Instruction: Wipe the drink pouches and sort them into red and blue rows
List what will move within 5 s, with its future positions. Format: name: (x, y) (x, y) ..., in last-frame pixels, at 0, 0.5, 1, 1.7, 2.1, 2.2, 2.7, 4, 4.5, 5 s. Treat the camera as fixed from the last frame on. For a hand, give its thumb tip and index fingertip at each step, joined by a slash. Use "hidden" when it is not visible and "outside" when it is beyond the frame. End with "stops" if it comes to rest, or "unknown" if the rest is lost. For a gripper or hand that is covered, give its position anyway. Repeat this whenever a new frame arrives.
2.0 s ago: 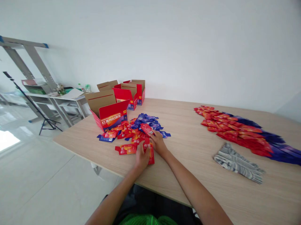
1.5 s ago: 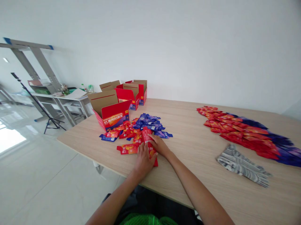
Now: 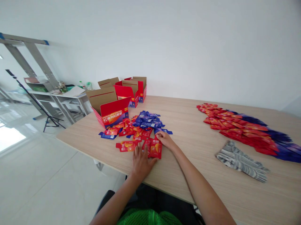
left hand: (155, 158)/(146, 145) (148, 157)/(148, 144) (147, 155)/(144, 142) (146, 154)/(143, 143) (147, 152)/(143, 143) (144, 149)/(140, 141) (146, 151)/(139, 139) (144, 149)/(144, 154) (139, 147)/(143, 152) (144, 148)/(142, 158)
right hand: (155, 136)/(155, 137) (153, 145)/(152, 138) (150, 142)/(148, 138) (149, 148)/(145, 145) (150, 142)/(148, 142) (151, 140)/(149, 140) (150, 141)/(149, 138) (144, 145)/(145, 144) (144, 144)/(147, 144) (150, 137)/(150, 142)

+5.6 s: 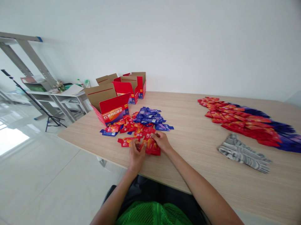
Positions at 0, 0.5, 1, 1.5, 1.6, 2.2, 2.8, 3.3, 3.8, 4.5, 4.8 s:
red drink pouch: (156, 150) (156, 150) (156, 150) (155, 147) (155, 146) (146, 148) stops
red drink pouch: (148, 142) (150, 143) (150, 141) (150, 142) (150, 142) (148, 143) (145, 138) (146, 138) (146, 140) (144, 138) (144, 137)
left hand: (145, 144)/(141, 142) (152, 153)/(152, 147) (153, 152)/(150, 142) (151, 152)/(153, 145) (151, 151)/(152, 144) (147, 146)/(144, 140) (144, 146)/(142, 139) (148, 147)/(148, 148) (150, 149)/(148, 149) (147, 146)/(147, 151) (147, 146)/(147, 151)
right hand: (150, 133)/(154, 138) (154, 134)/(155, 134) (150, 140)/(156, 132) (151, 136)/(152, 137) (151, 135)/(152, 137) (148, 135)/(149, 139) (149, 136)/(148, 135) (149, 139)/(148, 138) (148, 139)/(147, 139) (145, 143)/(146, 142) (145, 143)/(145, 141)

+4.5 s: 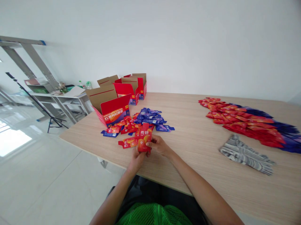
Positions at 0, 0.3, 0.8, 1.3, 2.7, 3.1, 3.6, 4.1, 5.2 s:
red drink pouch: (144, 139) (144, 138) (143, 137) (144, 137) (154, 144) (152, 147) (150, 151) stops
red drink pouch: (129, 143) (129, 143) (129, 143) (129, 143) (132, 142) (136, 142) (142, 139) (142, 134) (136, 141)
left hand: (148, 147)/(148, 152) (148, 147)/(147, 152) (144, 146)/(146, 147) (144, 146)/(146, 149) (134, 143)/(131, 136) (136, 144)/(131, 138) (131, 144)/(135, 143) (137, 145)/(124, 137) (135, 141)/(135, 138)
right hand: (146, 144)/(146, 143) (146, 144)/(146, 142) (143, 149)/(142, 143) (144, 148)/(141, 145) (151, 143)/(151, 140) (148, 148)/(152, 147) (148, 140)/(154, 140) (148, 138)/(148, 137) (143, 148)/(140, 137)

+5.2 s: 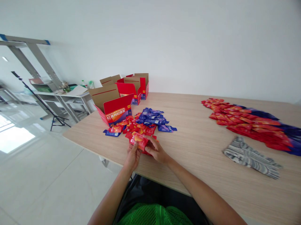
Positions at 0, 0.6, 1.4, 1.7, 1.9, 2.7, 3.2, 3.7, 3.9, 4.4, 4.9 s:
red drink pouch: (147, 150) (147, 150) (147, 150) (147, 150) (147, 150) (147, 140) (147, 144) (145, 146) (143, 145) (144, 142) (145, 141)
left hand: (138, 141)/(137, 138) (142, 143)/(143, 144) (143, 143)/(144, 149) (143, 144)/(144, 150) (144, 144)/(144, 150) (143, 145)/(145, 150) (143, 146)/(143, 152) (142, 145)/(141, 144) (145, 147)/(145, 147) (147, 147)/(145, 151) (147, 146)/(145, 151)
right hand: (145, 148)/(143, 137) (149, 149)/(143, 139) (149, 143)/(146, 136) (148, 143)/(148, 144) (148, 142)/(146, 145) (153, 141)/(151, 142) (152, 145)/(148, 145) (150, 146)/(145, 145) (148, 148)/(146, 149) (145, 145)/(149, 150) (146, 143)/(150, 149)

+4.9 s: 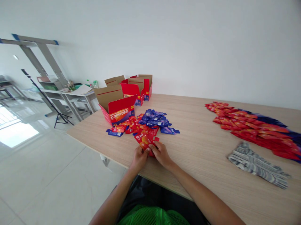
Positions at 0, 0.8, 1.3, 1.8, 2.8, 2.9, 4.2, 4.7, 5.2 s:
red drink pouch: (148, 142) (149, 142) (148, 146) (149, 147) (148, 144) (144, 145) (136, 146) stops
red drink pouch: (157, 153) (157, 153) (157, 153) (157, 153) (159, 145) (156, 147) (145, 144) stops
red drink pouch: (143, 141) (144, 140) (141, 143) (144, 144) (139, 144) (135, 145) (128, 144) stops
red drink pouch: hidden hidden hidden hidden (156, 131) (156, 131) (161, 133) stops
left hand: (150, 147)/(147, 152) (143, 144)/(143, 151) (138, 141)/(136, 151) (140, 144)/(139, 151) (163, 172)/(163, 154) (157, 171)/(159, 155) (166, 152)/(164, 146) (161, 150)/(163, 147) (157, 146)/(154, 137)
right hand: (149, 144)/(153, 151) (147, 146)/(153, 152) (156, 138)/(157, 143) (159, 133)/(156, 131) (159, 132)/(155, 135) (158, 132)/(155, 135) (159, 137)/(160, 137) (161, 137)/(165, 134) (163, 134)/(165, 131)

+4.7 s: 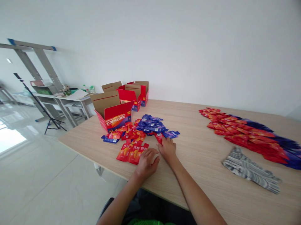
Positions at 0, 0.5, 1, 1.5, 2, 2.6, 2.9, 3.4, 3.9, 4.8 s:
red drink pouch: (159, 138) (158, 139) (158, 142) (154, 147) (155, 149) (153, 145) (154, 144) (152, 143) (150, 145) (149, 151)
left hand: (158, 156)/(160, 154) (154, 153)/(151, 144) (153, 152)/(144, 141) (151, 150)/(148, 151) (149, 148)/(148, 156) (145, 147)/(145, 157) (147, 146)/(145, 155) (148, 147)/(147, 155) (145, 146)/(143, 155) (146, 151)/(145, 151)
right hand: (158, 143)/(161, 140) (160, 140)/(161, 137) (160, 140)/(160, 142) (156, 139)/(158, 135) (165, 134)/(164, 141) (155, 140)/(153, 147) (151, 144)/(150, 151) (148, 146)/(149, 153) (147, 148)/(149, 154) (152, 142)/(155, 147)

